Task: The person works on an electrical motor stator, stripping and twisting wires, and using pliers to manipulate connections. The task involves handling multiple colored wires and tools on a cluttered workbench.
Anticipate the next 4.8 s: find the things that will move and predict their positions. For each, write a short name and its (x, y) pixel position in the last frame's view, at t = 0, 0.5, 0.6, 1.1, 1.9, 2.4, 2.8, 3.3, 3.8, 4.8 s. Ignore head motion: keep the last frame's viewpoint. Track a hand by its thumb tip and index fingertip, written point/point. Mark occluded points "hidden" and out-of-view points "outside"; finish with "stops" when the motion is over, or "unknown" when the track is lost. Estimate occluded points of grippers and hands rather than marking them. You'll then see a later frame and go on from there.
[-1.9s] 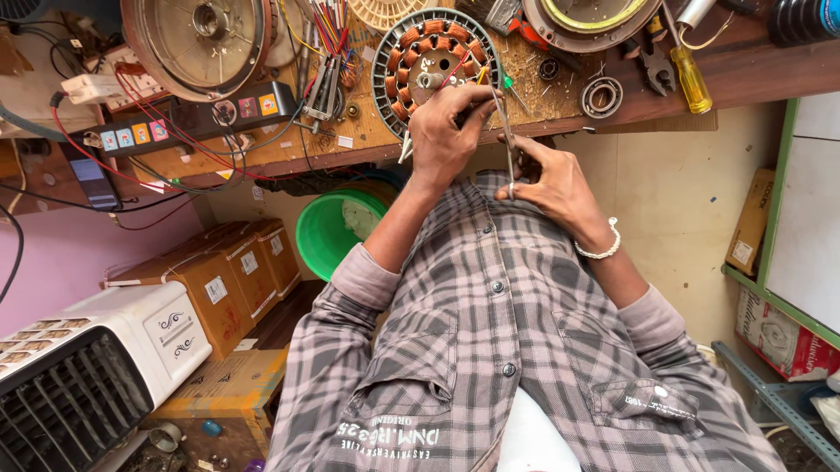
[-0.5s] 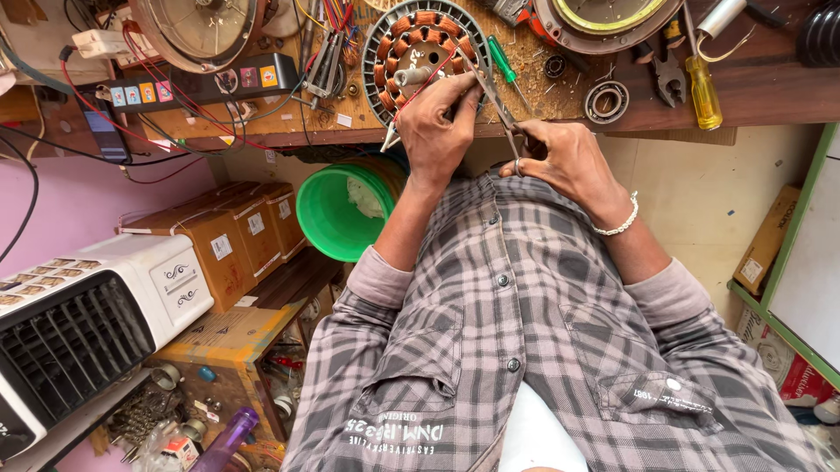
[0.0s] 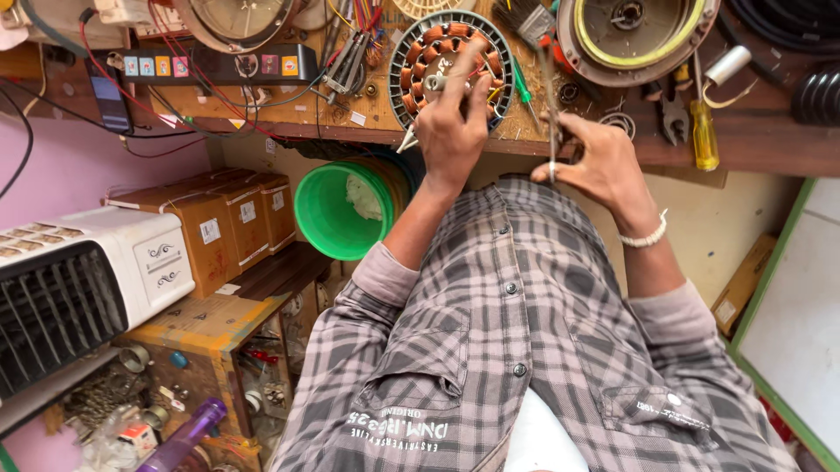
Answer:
metal scissors: (551, 111) (494, 90) (496, 91) (488, 89) (525, 48) (515, 98) hidden hidden hidden hidden
bundle of colored stator lead wires with white sleeves: (408, 138) (393, 139) (390, 138) (392, 140) (384, 141) (360, 145) (358, 157) (370, 137) (370, 136) (368, 149)
left hand: (486, 77)/(478, 45) (463, 76)/(462, 53) (461, 73)/(459, 53) (457, 72)/(452, 57) (454, 73)/(446, 58) (428, 120)/(406, 94) (389, 162)/(378, 144) (378, 136)/(362, 133) (374, 140)/(362, 129) (368, 151)/(361, 149)
right hand: (527, 179)/(546, 112) (505, 156)/(516, 90) (512, 159)/(519, 89) (503, 151)/(506, 86) (521, 125)/(539, 86) (529, 135)/(538, 113) (393, 179)/(377, 171) (388, 122)/(392, 126) (395, 123)/(402, 134) (384, 144)/(390, 136)

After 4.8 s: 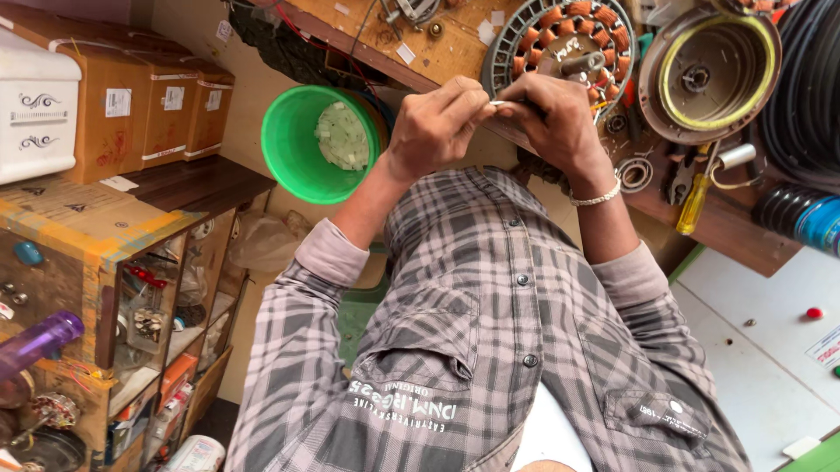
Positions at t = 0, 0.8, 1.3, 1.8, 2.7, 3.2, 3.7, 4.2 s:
bundle of colored stator lead wires with white sleeves: (499, 104) (510, 119) (508, 126) (532, 127) (500, 133) (515, 124) (506, 121) (506, 100)
left hand: (489, 105)/(480, 100) (500, 111)/(495, 116) (463, 115)/(466, 132) (496, 122)/(486, 121) (462, 128)/(450, 124) (467, 102)/(461, 140) (462, 103)/(462, 125) (476, 110)/(470, 124)
right hand: (496, 105)/(506, 100) (505, 129)/(511, 111) (505, 137)/(511, 123) (505, 137)/(503, 122) (493, 140)/(496, 123) (495, 135)/(500, 122) (491, 132)/(496, 118) (505, 116)/(496, 100)

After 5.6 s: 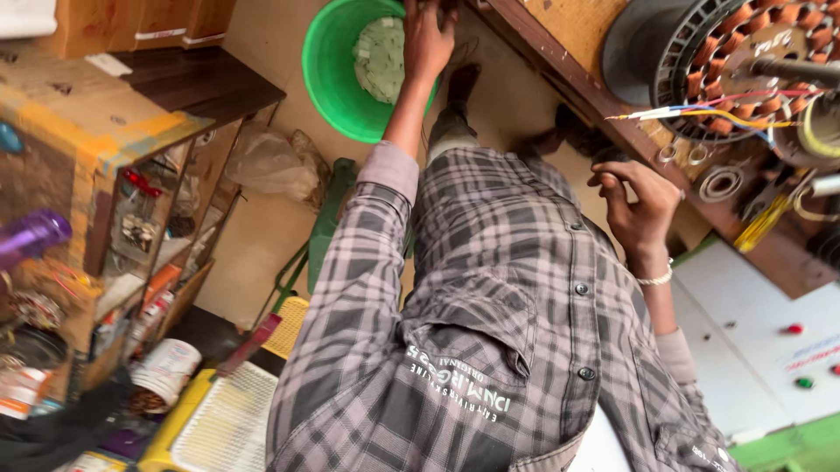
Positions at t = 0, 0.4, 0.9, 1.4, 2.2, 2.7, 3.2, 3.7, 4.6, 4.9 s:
pliers with green taped handles: (809, 218) (809, 218) (809, 218) (809, 218) (809, 218) (809, 218) (809, 218) (809, 218) (817, 194) (837, 206)
thin grey wire: hidden (559, 128) (568, 136) (611, 185) (591, 196) (646, 214) (648, 193) (621, 174) (583, 114) (624, 127)
left hand: outside (477, 22)/(496, 20) (473, 45)/(491, 46) (473, 54)/(492, 56) (576, 167)/(589, 159) (605, 158)/(595, 160) (583, 114)/(582, 98) (581, 113)/(584, 117) (572, 47)/(591, 64) (644, 79)/(648, 87)
right hand: (604, 169)/(601, 169) (596, 158)/(554, 167) (697, 201)/(658, 197) (762, 258)/(772, 232) (580, 191)/(583, 180) (601, 197)/(611, 196) (658, 157)/(647, 156) (600, 179)/(600, 166) (810, 221)/(818, 222) (795, 199)/outside

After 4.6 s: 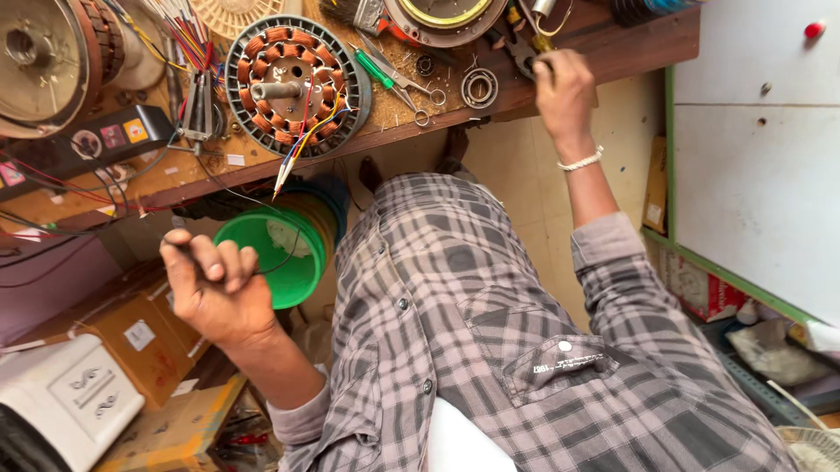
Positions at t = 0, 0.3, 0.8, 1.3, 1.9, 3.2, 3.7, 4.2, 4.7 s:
pliers with green taped handles: (520, 50) (540, 41) (573, 27) (512, 138) (461, 154) (322, 203) (295, 214) (292, 245) (300, 215)
thin grey wire: (210, 269) (223, 255) (247, 230) (444, 138) (369, 152) (310, 241) (299, 249) (264, 243) (268, 223)
left hand: (165, 253)/(186, 245) (208, 226)/(223, 220) (241, 231)/(261, 223) (438, 148)/(451, 152) (365, 156)/(377, 141) (297, 270)/(279, 258) (276, 272)/(268, 264) (274, 247)/(253, 247) (277, 228)/(254, 236)
right hand: (539, 67)/(542, 62) (521, 62)/(523, 20) (609, 35)/(609, 34) (566, 64)/(531, 80) (473, 173)/(454, 126) (345, 229)/(347, 206) (328, 219)/(313, 201) (365, 244)/(315, 225) (354, 222)/(337, 205)

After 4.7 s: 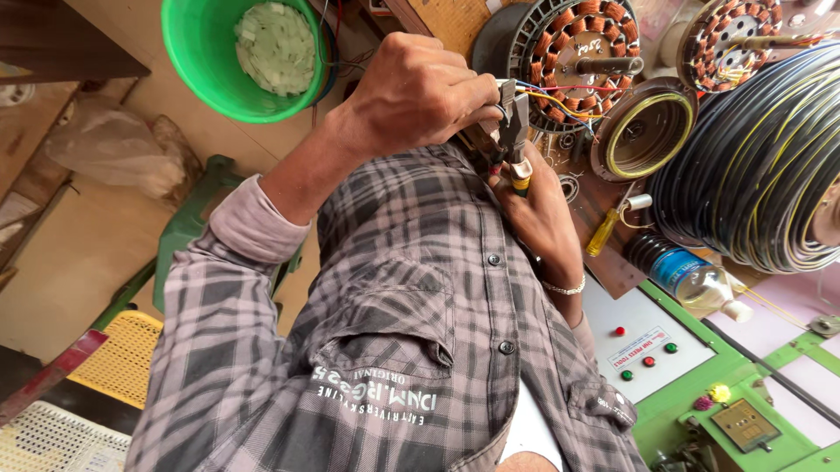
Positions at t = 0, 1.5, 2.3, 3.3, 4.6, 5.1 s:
pliers with green taped handles: (513, 136) (531, 143) (526, 142) (558, 163) (573, 104) (573, 104)
thin grey wire: (499, 110) (512, 109) (505, 102) hidden (504, 130) (486, 135)
left hand: (494, 120)/(472, 98) (510, 119)/(488, 98) (501, 116)/(486, 98) (444, 86)/(434, 78) (500, 147)/(498, 136) (496, 125)/(509, 94)
right hand: (495, 180)/(499, 152) (500, 185)/(504, 157) (496, 181)/(495, 156) (537, 153)/(537, 150) (516, 162)/(520, 135) (485, 146)/(477, 142)

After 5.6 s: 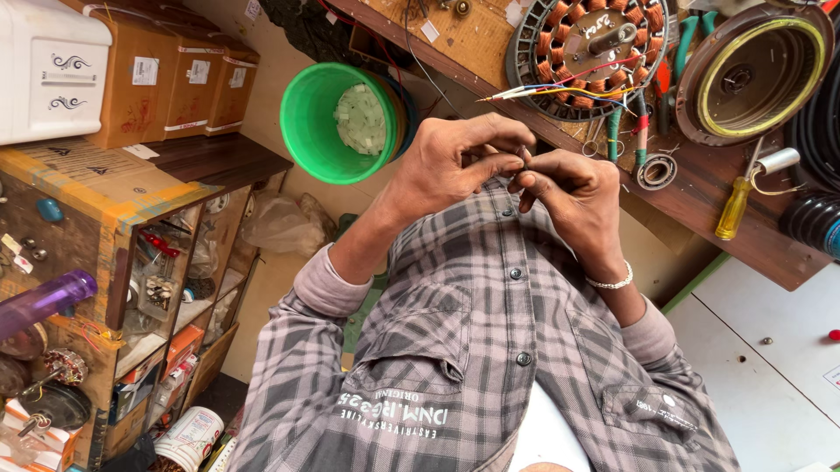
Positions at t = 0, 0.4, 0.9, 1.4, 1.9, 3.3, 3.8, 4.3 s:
pliers with green taped handles: (630, 111) (630, 111) (630, 111) (630, 111) (630, 111) (637, 113) (680, 186) (592, 182)
thin grey wire: (522, 160) (526, 152) (523, 156) (529, 176) (547, 187) (519, 140) (555, 128) (578, 149)
left hand: (517, 159)/(525, 135) (523, 149)/(511, 142) (509, 166)/(514, 144) (517, 180)/(510, 173) (543, 189)/(533, 182) (504, 139)/(510, 139) (539, 130)/(550, 125) (574, 151)/(573, 146)
right hand: (522, 175)/(517, 172) (529, 164)/(529, 155) (531, 160)/(532, 152) (522, 174)/(532, 162) (556, 186)/(564, 184) (608, 142)/(664, 86) (632, 206)/(643, 182) (575, 221)/(612, 185)

